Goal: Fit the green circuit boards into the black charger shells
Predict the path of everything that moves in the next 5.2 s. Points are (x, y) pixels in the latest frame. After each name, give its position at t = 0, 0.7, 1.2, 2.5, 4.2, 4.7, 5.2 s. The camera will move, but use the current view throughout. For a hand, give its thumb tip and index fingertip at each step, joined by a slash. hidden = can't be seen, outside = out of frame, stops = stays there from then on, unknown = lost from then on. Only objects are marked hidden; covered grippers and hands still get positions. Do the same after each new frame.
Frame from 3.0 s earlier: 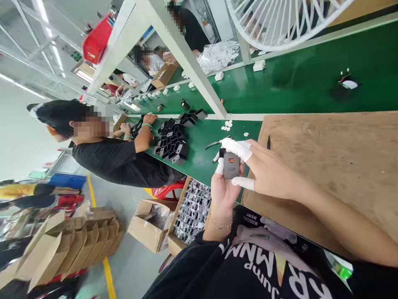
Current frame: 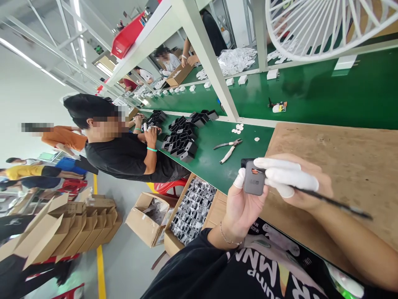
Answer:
dark charger with USB ports: hidden (253, 176) (249, 175) (245, 169) hidden hidden (282, 177)
black tweezers: (317, 196) (308, 214) hidden (287, 168) stops
green circuit board with black plug cover: (279, 107) (279, 107) (279, 107) (328, 117) (313, 147) stops

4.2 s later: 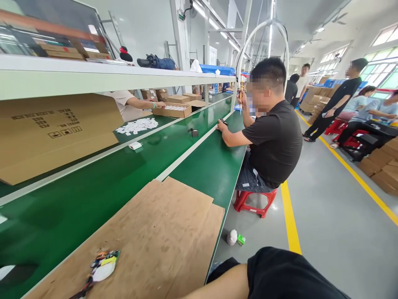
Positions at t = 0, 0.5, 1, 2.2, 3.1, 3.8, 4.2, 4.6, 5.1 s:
dark charger with USB ports: hidden hidden outside (122, 188) (145, 174) stops
green circuit board with black plug cover: (104, 267) (104, 267) (104, 267) (104, 267) (140, 248) (134, 256) (93, 253) outside hidden

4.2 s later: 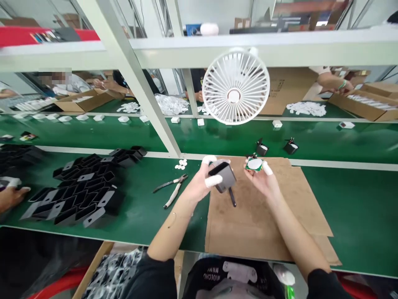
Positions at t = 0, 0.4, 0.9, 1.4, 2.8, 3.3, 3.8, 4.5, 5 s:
green circuit board with black plug cover: (254, 164) (267, 156) (258, 162) (251, 170) hidden hidden (280, 191) (263, 158) hidden
black charger shell: (223, 176) (224, 158) (231, 162) (232, 168) (183, 217) (175, 238) (185, 221) (222, 163) (228, 161)
left hand: (223, 177)/(217, 163) (240, 168)/(219, 141) (241, 171)/(233, 148) (249, 187)/(234, 152) (189, 228)/(186, 215) (167, 254)/(189, 241) (194, 226)/(188, 210) (239, 183)/(229, 146) (246, 177)/(239, 146)
right hand: (263, 160)/(246, 158) (277, 157)/(266, 138) (260, 178)/(269, 144) (247, 193)/(260, 153) unknown

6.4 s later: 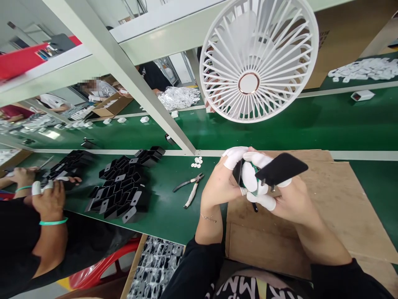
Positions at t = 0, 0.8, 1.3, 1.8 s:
green circuit board with black plug cover: (251, 177) (253, 178) (257, 180) (260, 180)
black charger shell: (240, 173) (243, 174) (248, 175) (250, 175)
left hand: (257, 185)/(253, 153) (263, 190)/(255, 155) (272, 196)/(258, 155) (273, 198)/(258, 156)
right hand: (248, 190)/(249, 157) (249, 192)/(254, 163) (254, 193)/(256, 175) (259, 194)/(262, 178)

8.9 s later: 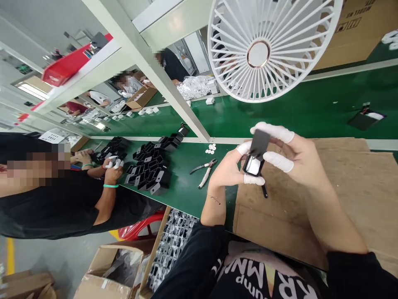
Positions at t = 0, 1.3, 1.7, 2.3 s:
green circuit board with black plug cover: (253, 165) (248, 205) (247, 192) (252, 194)
black charger shell: (251, 165) (245, 199) (242, 189) (244, 191)
left hand: (267, 190)/(262, 143) (267, 233)/(251, 178) (264, 208)/(241, 165) (269, 202)/(255, 171)
right hand: (264, 154)/(259, 129) (286, 219)/(285, 216) (241, 212)/(230, 166) (255, 184)/(246, 181)

